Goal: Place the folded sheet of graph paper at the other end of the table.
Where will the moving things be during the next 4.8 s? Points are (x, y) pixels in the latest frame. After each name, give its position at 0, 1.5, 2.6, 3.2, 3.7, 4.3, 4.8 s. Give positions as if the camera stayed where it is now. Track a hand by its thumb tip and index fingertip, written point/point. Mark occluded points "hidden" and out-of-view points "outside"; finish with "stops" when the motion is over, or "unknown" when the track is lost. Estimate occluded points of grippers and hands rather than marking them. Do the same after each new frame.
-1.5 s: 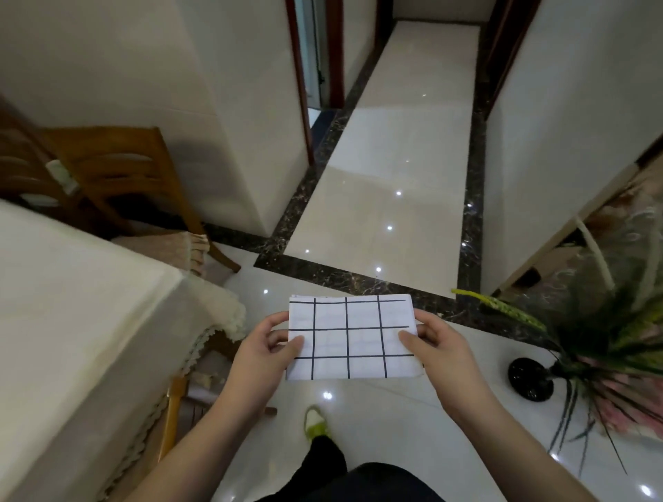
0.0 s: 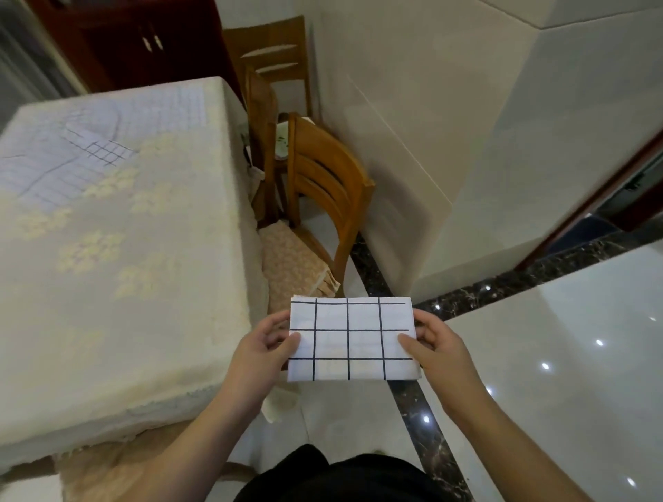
small folded black-grid sheet: (353, 338) (214, 301) (209, 295) (213, 303) (210, 297) stops
left hand: (297, 334)/(297, 311) (191, 332)/(174, 331) (200, 321)/(187, 326) (221, 316)/(196, 324) (216, 313)/(180, 323) (211, 310)/(192, 328) (204, 341)/(173, 366)
right hand: (399, 336)/(402, 309) (222, 268)/(211, 262) (201, 258)/(191, 261) (206, 290)/(183, 285) (201, 264)/(182, 263) (199, 275)/(185, 276) (195, 314)/(178, 315)

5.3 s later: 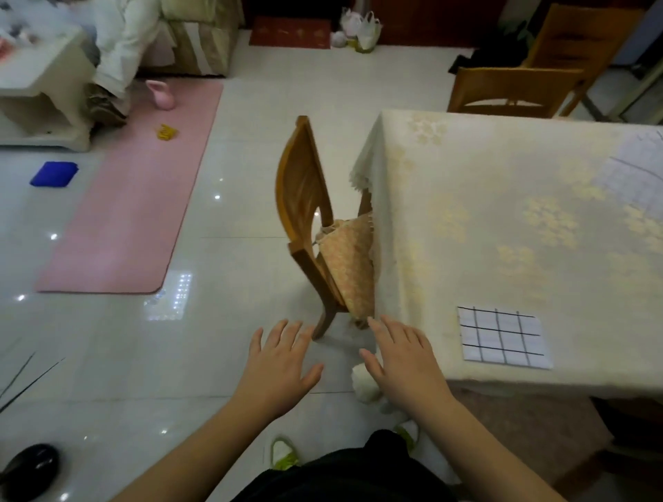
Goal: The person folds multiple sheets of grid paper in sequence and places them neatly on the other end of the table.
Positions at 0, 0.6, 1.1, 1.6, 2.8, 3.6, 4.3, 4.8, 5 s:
left hand: (322, 360)/(311, 321) (195, 312)/(199, 278) (188, 189)/(195, 173) (163, 104)/(183, 107) outside/(236, 2) outside outside outside outside
right hand: (365, 346)/(369, 317) (246, 299)/(262, 282) (224, 196)/(239, 181) (200, 130)/(216, 119) (250, 15)/(270, 26) outside outside outside outside

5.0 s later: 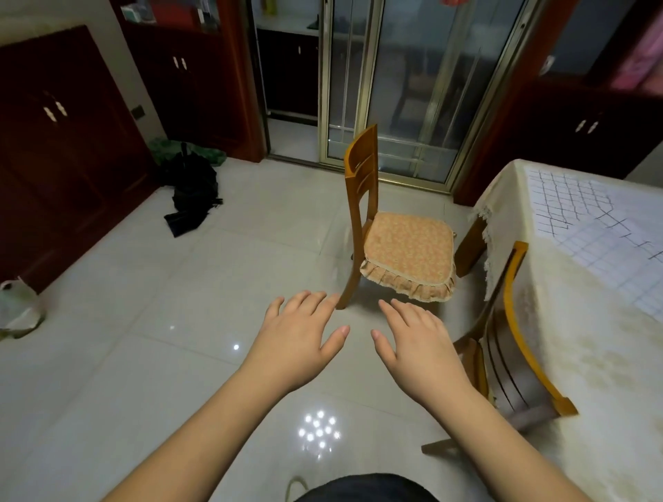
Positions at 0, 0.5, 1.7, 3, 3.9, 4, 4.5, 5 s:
left hand: (344, 325)/(339, 289) (301, 219)/(299, 208) (238, 57)/(237, 60) (306, 8)/(310, 9) (398, 2)/(405, 4) (410, 3)/(417, 5) (460, 7)/(472, 9) (499, 10)/(514, 15)
right hand: (374, 325)/(381, 294) (329, 224)/(336, 213) (255, 51)/(264, 53) (318, 8)/(328, 13) (407, 7)/(417, 14) (418, 5)/(430, 5) (464, 13)/(479, 13) (502, 13)/(517, 20)

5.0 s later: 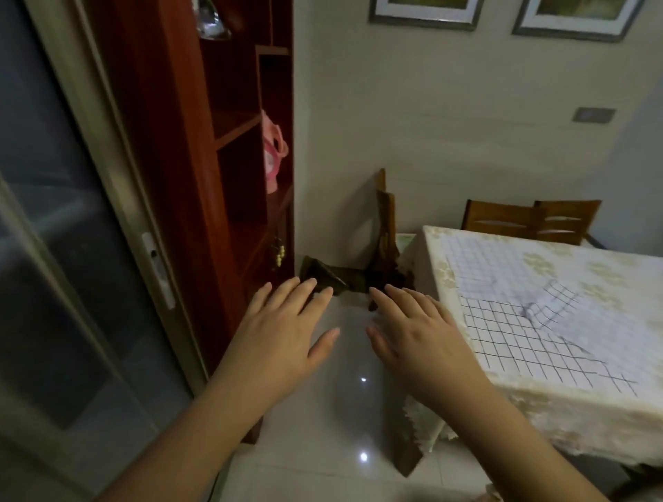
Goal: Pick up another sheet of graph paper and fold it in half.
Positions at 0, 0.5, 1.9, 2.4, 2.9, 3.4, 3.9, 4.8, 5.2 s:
larger white black-grid sheet: (601, 331) (601, 331) (601, 331) (601, 331) (601, 331) (601, 331) (589, 295) (523, 300) (501, 294)
left hand: (338, 326)/(329, 288) (401, 238)/(396, 219) (497, 233)/(511, 228) (518, 255)/(531, 256) (510, 284)/(524, 289) (502, 288)/(509, 293) (512, 277)/(523, 282) (490, 258)/(489, 261) (493, 250)/(493, 254)
right hand: (368, 325)/(371, 293) (414, 251)/(420, 246) (502, 227)/(515, 239) (521, 266)/(537, 269) (539, 304)/(553, 312) (546, 303)/(567, 311) (537, 272)/(562, 267) (489, 287)/(513, 278) (486, 292)/(485, 292)

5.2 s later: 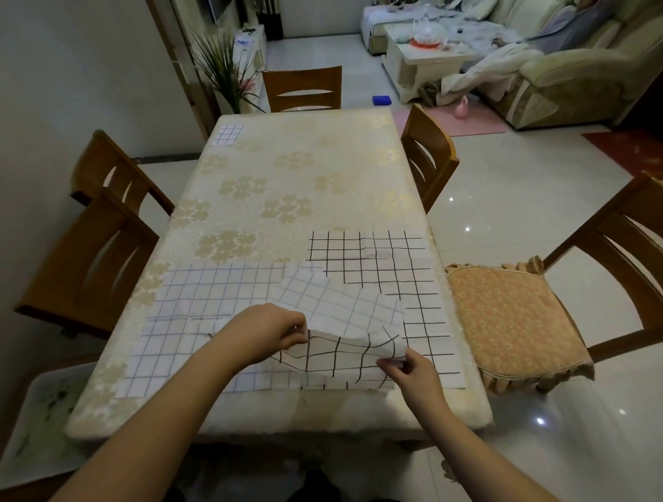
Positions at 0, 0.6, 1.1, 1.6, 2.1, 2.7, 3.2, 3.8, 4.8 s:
larger white black-grid sheet: (331, 326) (340, 333) (348, 336) (345, 335) (344, 329) (345, 333) (346, 334) (347, 341) (347, 347)
left hand: (306, 333)/(303, 332) (335, 272)/(338, 267) (291, 301)/(285, 288) (265, 314)/(265, 322) (273, 341)/(272, 341) (263, 348)/(263, 351) (267, 345)/(257, 339) (267, 350)/(265, 342) (304, 329)/(304, 300)
right hand: (378, 363)/(385, 366) (390, 328)/(393, 332) (397, 322)/(403, 331) (402, 315)/(414, 314) (396, 362)/(409, 375) (410, 367)/(424, 369) (348, 362)/(352, 338) (368, 334)/(379, 316) (368, 325)/(383, 304)

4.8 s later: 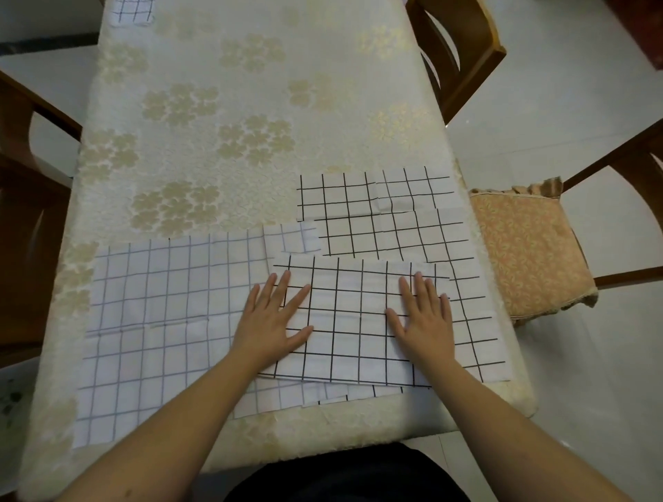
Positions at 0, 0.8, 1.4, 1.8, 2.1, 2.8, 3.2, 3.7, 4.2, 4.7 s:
larger white black-grid sheet: (355, 319) (357, 321) (356, 330) (360, 337) (371, 332) (392, 305) (392, 314) stops
left hand: (309, 324)/(303, 283) (265, 303)/(264, 301) (263, 356)/(254, 326) (264, 352)/(256, 323) (307, 374)/(302, 346) (338, 316)/(322, 302) (336, 298)/(334, 310) (339, 290)/(336, 291) (345, 295)/(336, 295) (344, 295)/(337, 293)
right hand: (391, 309)/(406, 278) (400, 307)/(413, 279) (353, 272)/(350, 253) (350, 277)/(360, 267) (353, 273)/(364, 270) (439, 297)/(446, 287) (432, 298)/(448, 306) (444, 302)/(465, 282) (366, 339)/(376, 311) (431, 333)/(436, 309)

